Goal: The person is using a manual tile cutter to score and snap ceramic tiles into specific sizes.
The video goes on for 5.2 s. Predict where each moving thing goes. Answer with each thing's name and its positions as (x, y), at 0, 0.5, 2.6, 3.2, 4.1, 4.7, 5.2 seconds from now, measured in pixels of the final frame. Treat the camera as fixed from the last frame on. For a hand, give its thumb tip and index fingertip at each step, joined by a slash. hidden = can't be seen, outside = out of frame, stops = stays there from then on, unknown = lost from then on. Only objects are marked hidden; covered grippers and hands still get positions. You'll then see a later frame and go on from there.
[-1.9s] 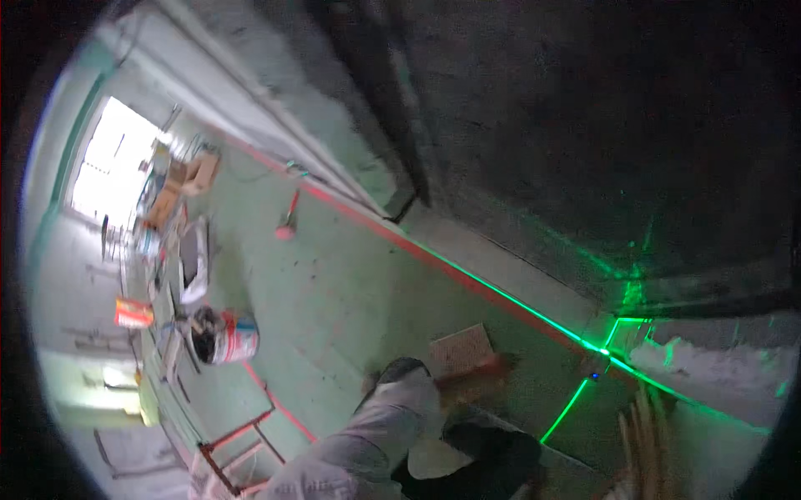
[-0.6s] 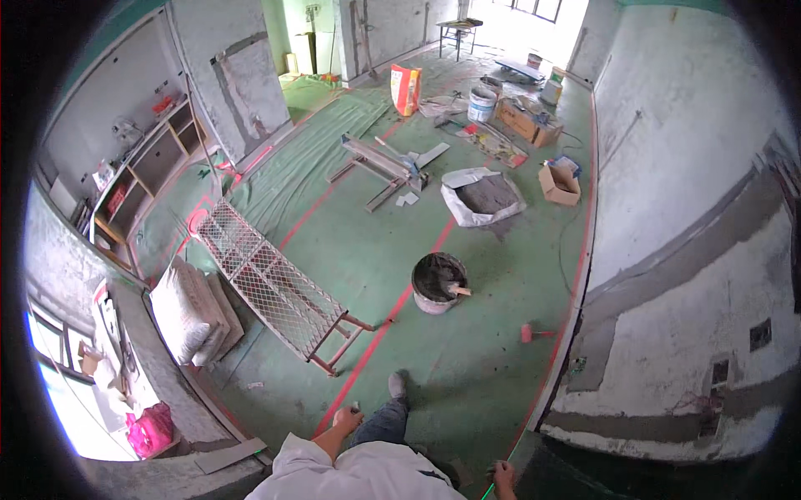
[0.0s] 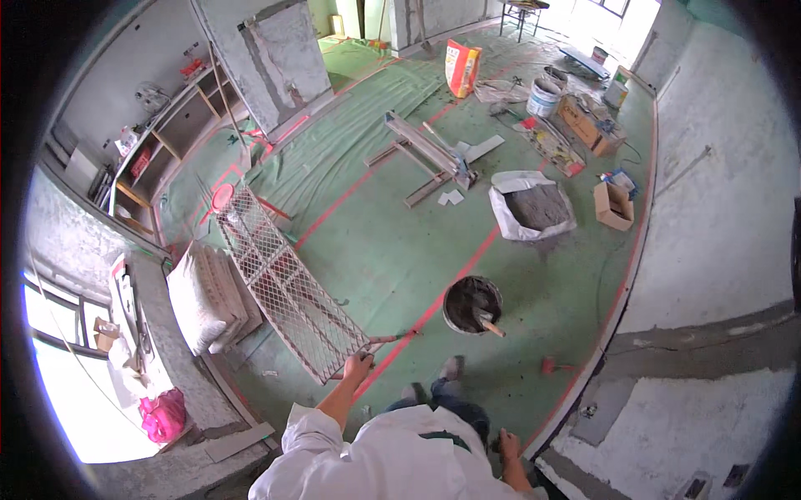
left hand: (371, 354)/(373, 359) (365, 345)/(360, 351) (395, 143)/(389, 146) stops
right hand: (501, 430)/(498, 437) (512, 306)/(513, 311) (434, 182)/(438, 182) (440, 184)/(443, 187) stops

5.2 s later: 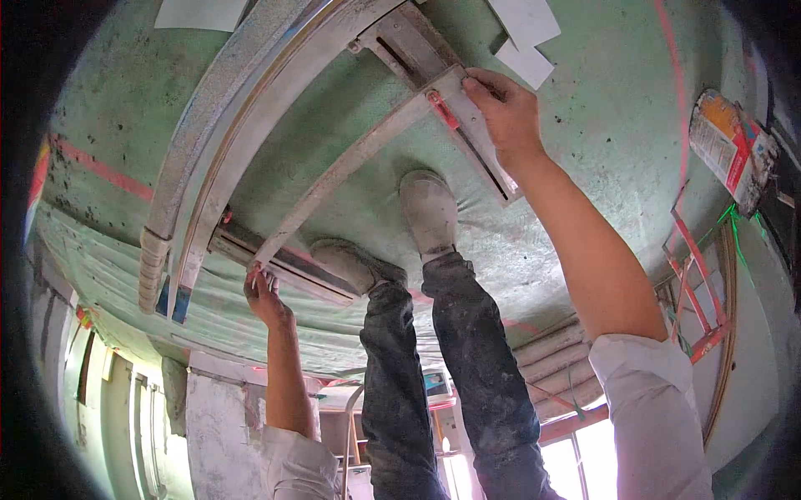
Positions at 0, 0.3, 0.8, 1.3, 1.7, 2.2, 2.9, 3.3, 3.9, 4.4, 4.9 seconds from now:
metal guide bar with red clamps: (349, 160) (350, 158) (357, 159) (353, 157) (351, 161) (339, 176) (300, 210) stops
left hand: (258, 271)/(255, 267) (258, 269)/(254, 265) (262, 269)/(258, 266) (338, 253)/(325, 230) (382, 228)/(357, 185) (395, 225)/(368, 182) (336, 255)/(295, 237) (356, 246)/(328, 228) (353, 238)/(320, 225) stops
right hand: (468, 83)/(468, 76) (467, 81)/(468, 73) (473, 81)/(472, 74) (472, 78)/(471, 71) (469, 82)/(471, 70) (454, 80)/(469, 57) (300, 240)/(284, 223) (278, 249)/(260, 243) stops

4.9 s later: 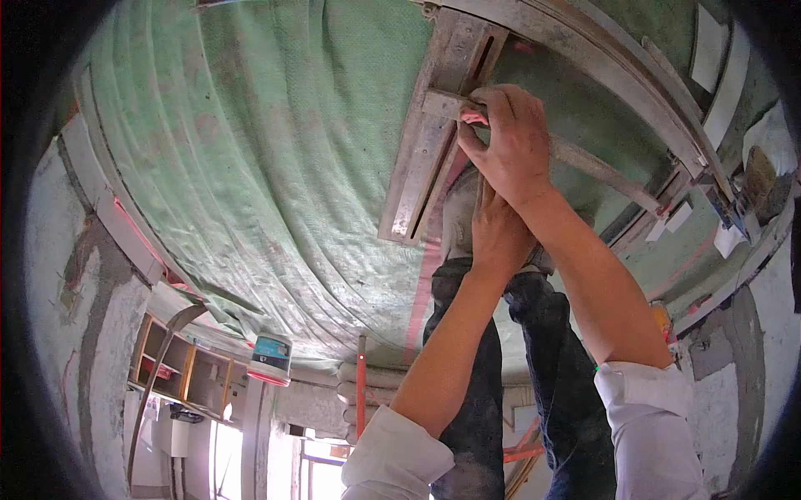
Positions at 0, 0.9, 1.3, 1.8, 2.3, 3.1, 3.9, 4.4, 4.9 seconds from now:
metal guide bar with red clamps: (568, 152) (582, 156) (552, 155) (576, 162) stops
left hand: (539, 208)/(525, 168) (538, 207)/(524, 161) (531, 215)/(534, 175) (419, 348)/(421, 332) unknown
right hand: (467, 122)/(481, 98) (469, 155)/(483, 108) (466, 180)/(455, 129) (606, 374)/(603, 361) (660, 401)/(639, 401) unknown

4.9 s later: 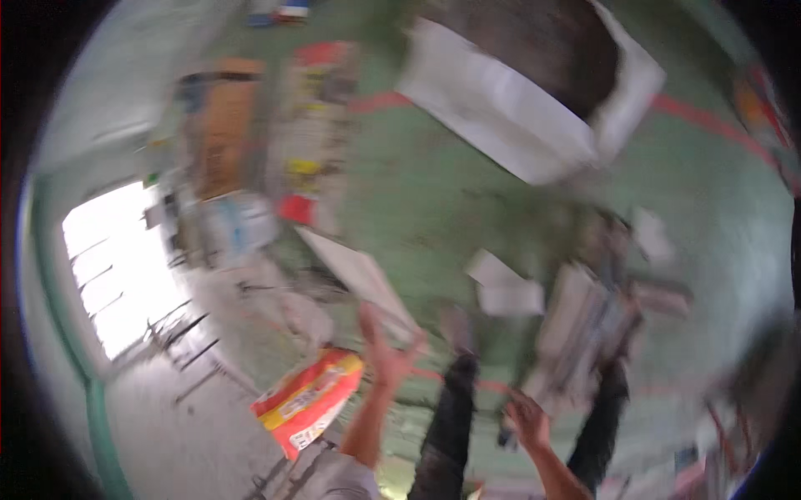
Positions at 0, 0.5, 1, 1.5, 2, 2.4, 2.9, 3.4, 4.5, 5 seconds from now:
manual tile cutter with blue lever: (588, 319) (585, 303) (594, 303) (593, 301) (582, 300) (568, 302) (584, 305) (572, 323) (564, 328) (568, 327)
long white tile strip: (360, 281) (475, 306) (531, 288) (549, 277) (556, 274) (557, 271) (551, 270) stops
left hand: (415, 336)/(367, 307) (423, 338)/(448, 308) (476, 302)/(514, 284) (507, 284)/(522, 272) (517, 280)/(526, 269) (517, 278)/(536, 270) (521, 279)/(557, 268) stops
right hand: (508, 405)/(510, 394) (547, 399)/(553, 385) (566, 395)/(571, 383) (571, 392)/(576, 381) (568, 385)/(585, 368) (543, 388)/(557, 375) (547, 405)/(562, 393) (534, 426)/(542, 420) (528, 420)/(535, 417) (530, 416)/(537, 414)

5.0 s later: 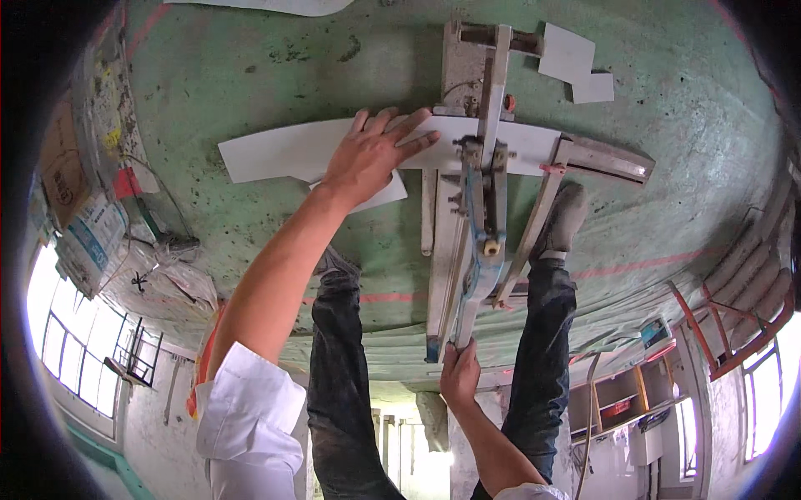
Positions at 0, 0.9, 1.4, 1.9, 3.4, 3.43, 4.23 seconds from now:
manual tile cutter with blue lever: (476, 219) (486, 196) (498, 192) stops
long white tile strip: (388, 142) (380, 145) (402, 138) (296, 161) (266, 126) stops
small white rectangular tile piece: hidden hidden (534, 146) (553, 153) (566, 310) (567, 328) hidden
left hand: (382, 157)/(435, 131) (384, 149)/(437, 127) (380, 153)/(434, 129) (334, 164)/(388, 139) (336, 280)/(330, 254) (409, 322)/(390, 278) unknown
right hand: (448, 345)/(459, 339) (457, 324)/(470, 324) (522, 216)/(507, 214) (527, 184)/(521, 173) (561, 321)/(563, 321) (562, 340)/(566, 341) unknown

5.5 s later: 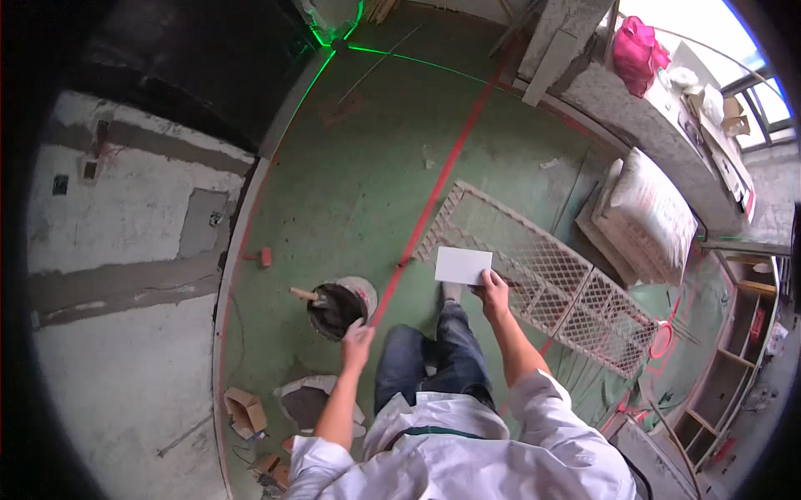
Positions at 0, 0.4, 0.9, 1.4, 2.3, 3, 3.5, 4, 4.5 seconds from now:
small white rectangular tile piece: (463, 266) (474, 245) (473, 234) hidden hidden hidden (469, 234) stops
large white tile with brown back: (340, 109) (340, 109) (340, 109) (340, 109) (341, 109) (320, 96) (304, 54) (273, 206) (290, 366)
left hand: (378, 330)/(368, 318) (328, 319)/(323, 314) (260, 188)/(264, 186) (294, 137)/(297, 142) (333, 122)/(332, 130) (292, 103)/(295, 111) (281, 79)/(283, 76) (287, 167)/(308, 160) (349, 343)/(352, 336)
right hand: (488, 271)/(481, 270) (495, 245)/(493, 248) (447, 206)/(453, 212) (372, 125)/(371, 128) (365, 105)/(373, 107) (343, 103)/(343, 110) (297, 62)/(302, 73) (257, 224)/(270, 230) (265, 377)/(273, 375)

